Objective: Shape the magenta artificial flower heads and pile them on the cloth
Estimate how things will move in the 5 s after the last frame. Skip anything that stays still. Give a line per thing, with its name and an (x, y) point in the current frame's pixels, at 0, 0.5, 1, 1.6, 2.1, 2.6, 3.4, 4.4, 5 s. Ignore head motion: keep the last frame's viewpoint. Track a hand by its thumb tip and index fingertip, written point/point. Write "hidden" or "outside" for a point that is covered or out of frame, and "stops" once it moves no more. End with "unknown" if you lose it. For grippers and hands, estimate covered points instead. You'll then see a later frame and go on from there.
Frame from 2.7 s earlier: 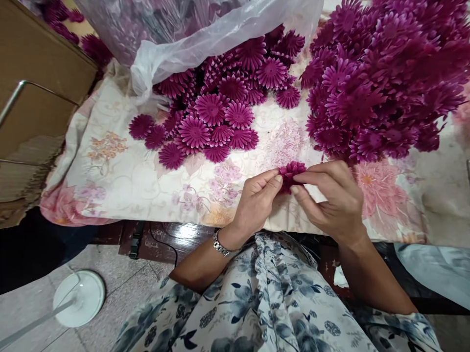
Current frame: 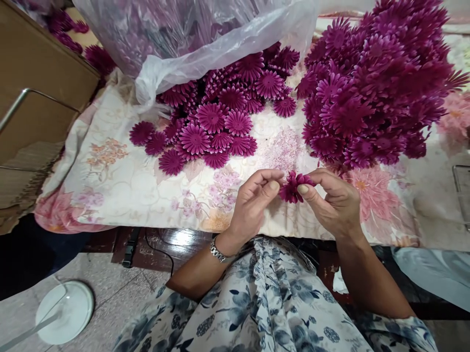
magenta flower petal stack: (293, 187) (288, 192) (284, 183) (287, 183) (290, 186) (290, 189) (288, 190) (292, 193) (287, 196)
left hand: (282, 182)/(284, 175) (289, 191)/(283, 193) (283, 186)/(282, 191) (282, 192)/(286, 186) (280, 188)/(284, 194) (286, 193)/(286, 197) (286, 190)/(287, 193) (291, 201)/(291, 199) (284, 199)/(285, 200)
right hand: (297, 187)/(300, 191) (296, 190)/(293, 200) (285, 199)/(285, 199) (288, 191)/(288, 192) (288, 195)/(292, 205) (283, 202)/(290, 209) (292, 195)/(291, 201) (296, 196)/(301, 206) (292, 198)/(294, 207)

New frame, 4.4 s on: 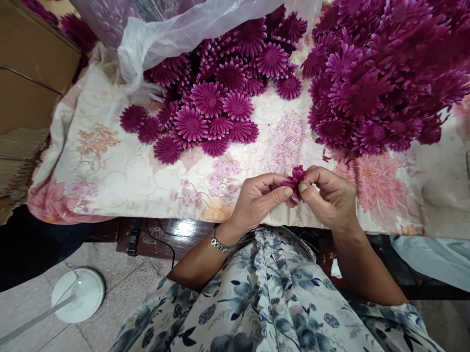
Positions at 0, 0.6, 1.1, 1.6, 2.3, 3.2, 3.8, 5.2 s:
magenta flower petal stack: (296, 182) (291, 185) (287, 178) (292, 175) (289, 176) (292, 179) (291, 179) (298, 198)
left hand: (296, 189)/(295, 188) (287, 188)/(288, 189) (282, 179)/(278, 184) (287, 178)/(284, 181) (290, 180)/(290, 180) (286, 187)/(292, 182) (291, 185)/(288, 185) (294, 195)/(299, 199)
right hand: (300, 185)/(305, 195) (295, 187)/(298, 197) (320, 178)/(318, 185) (315, 168)/(318, 174) (292, 180)/(294, 176) (297, 181)/(297, 186) (295, 184)/(292, 187) (305, 198)/(301, 183)

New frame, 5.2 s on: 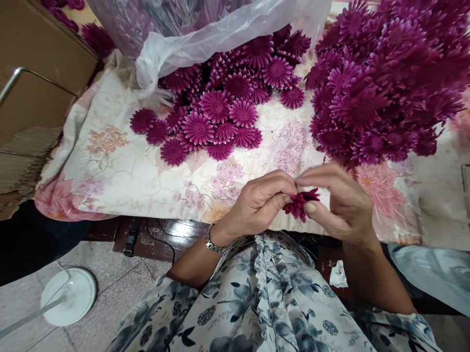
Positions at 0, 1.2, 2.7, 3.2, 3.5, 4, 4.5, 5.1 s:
magenta flower petal stack: (300, 203) (288, 183) (289, 187) (293, 191) (299, 188) (297, 193) (297, 192) (289, 183)
left hand: (296, 200)/(301, 204) (288, 186)/(289, 200) (291, 187)/(287, 196) (294, 192)/(286, 206) (299, 192)/(286, 206) (299, 196)/(289, 208) (301, 196)/(287, 209) (297, 179)/(285, 193)
right hand: (307, 203)/(303, 189) (293, 193)/(292, 194) (302, 184)/(303, 190) (313, 180)/(314, 186) (318, 179)/(305, 188) (303, 193)/(304, 191) (310, 179)/(315, 187) (421, 116)/(416, 118)

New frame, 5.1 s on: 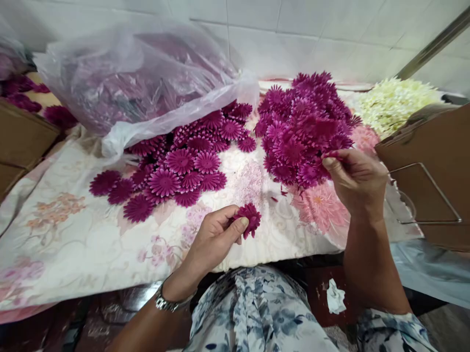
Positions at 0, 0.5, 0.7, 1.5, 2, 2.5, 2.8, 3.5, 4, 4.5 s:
magenta flower petal stack: (248, 219) (256, 194) (265, 185) (265, 199) (266, 206) (267, 206) (269, 206) (268, 203) (269, 203) (263, 194)
magenta petal layer: hidden hidden hidden hidden hidden hidden hidden (279, 197) (300, 191) hidden
left hand: (252, 216)/(247, 228) (262, 194)/(254, 202) (269, 191)/(261, 198) (276, 204)/(264, 212) (270, 206)/(257, 221) (263, 207)/(261, 221) (262, 207)/(264, 217) (276, 204)/(267, 214) (269, 205)/(262, 215) (270, 199)/(263, 207)
right hand: (322, 155)/(322, 156) (327, 150)/(322, 142) (293, 177)/(286, 175) (267, 206)/(270, 202) (268, 210)/(272, 211) (269, 206)/(271, 209) (276, 203)/(278, 206) (283, 192)/(286, 198) (313, 184)/(314, 188) (352, 120)/(337, 115)

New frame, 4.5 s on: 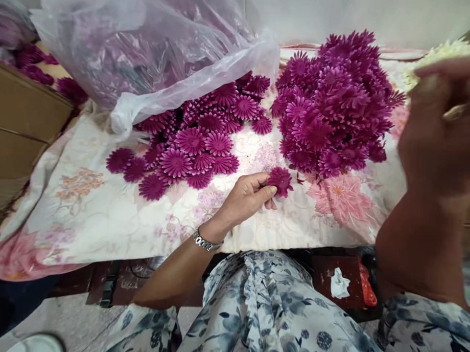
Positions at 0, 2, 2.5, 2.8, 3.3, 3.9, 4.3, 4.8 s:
magenta flower petal stack: (279, 181) (282, 189) (286, 194) (288, 194) (287, 189) (284, 202) (281, 191) (281, 196)
left hand: (287, 187)/(278, 195) (279, 192)/(277, 203) (283, 196)/(283, 194) (288, 198)/(284, 190) (287, 197)/(287, 191) (281, 206)/(277, 212) (282, 195)/(278, 201) (291, 203)/(279, 209)
right hand: (413, 89)/(387, 84) (462, 114)/(454, 101) (408, 211)/(427, 203) (400, 206)/(402, 206) (424, 209)/(430, 198) (290, 219)/(284, 184) (288, 218)/(287, 193) (284, 205)/(285, 199)

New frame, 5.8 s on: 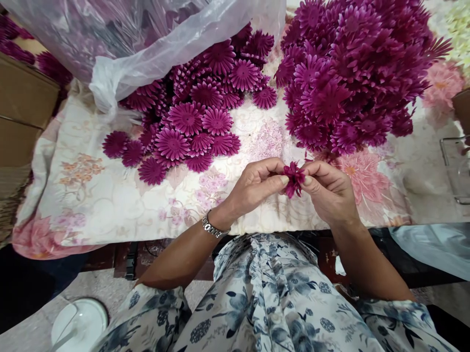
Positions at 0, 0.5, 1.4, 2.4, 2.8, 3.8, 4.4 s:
magenta flower petal stack: (294, 179) (293, 182) (293, 182) (259, 195) (280, 180) (279, 195) (264, 198)
magenta petal layer: hidden hidden hidden (372, 168) outside hidden hidden
left hand: (296, 181)/(290, 182) (293, 183)/(288, 186) (292, 183)/(286, 189) (276, 196)/(271, 202) (289, 186)/(279, 189) (285, 195)/(276, 201) (268, 201)/(260, 207)
right hand: (301, 179)/(300, 181) (299, 181)/(299, 184) (323, 173)/(297, 179) (341, 167)/(342, 167) (445, 43)/outside (307, 185)/(309, 191) (312, 190)/(314, 196)

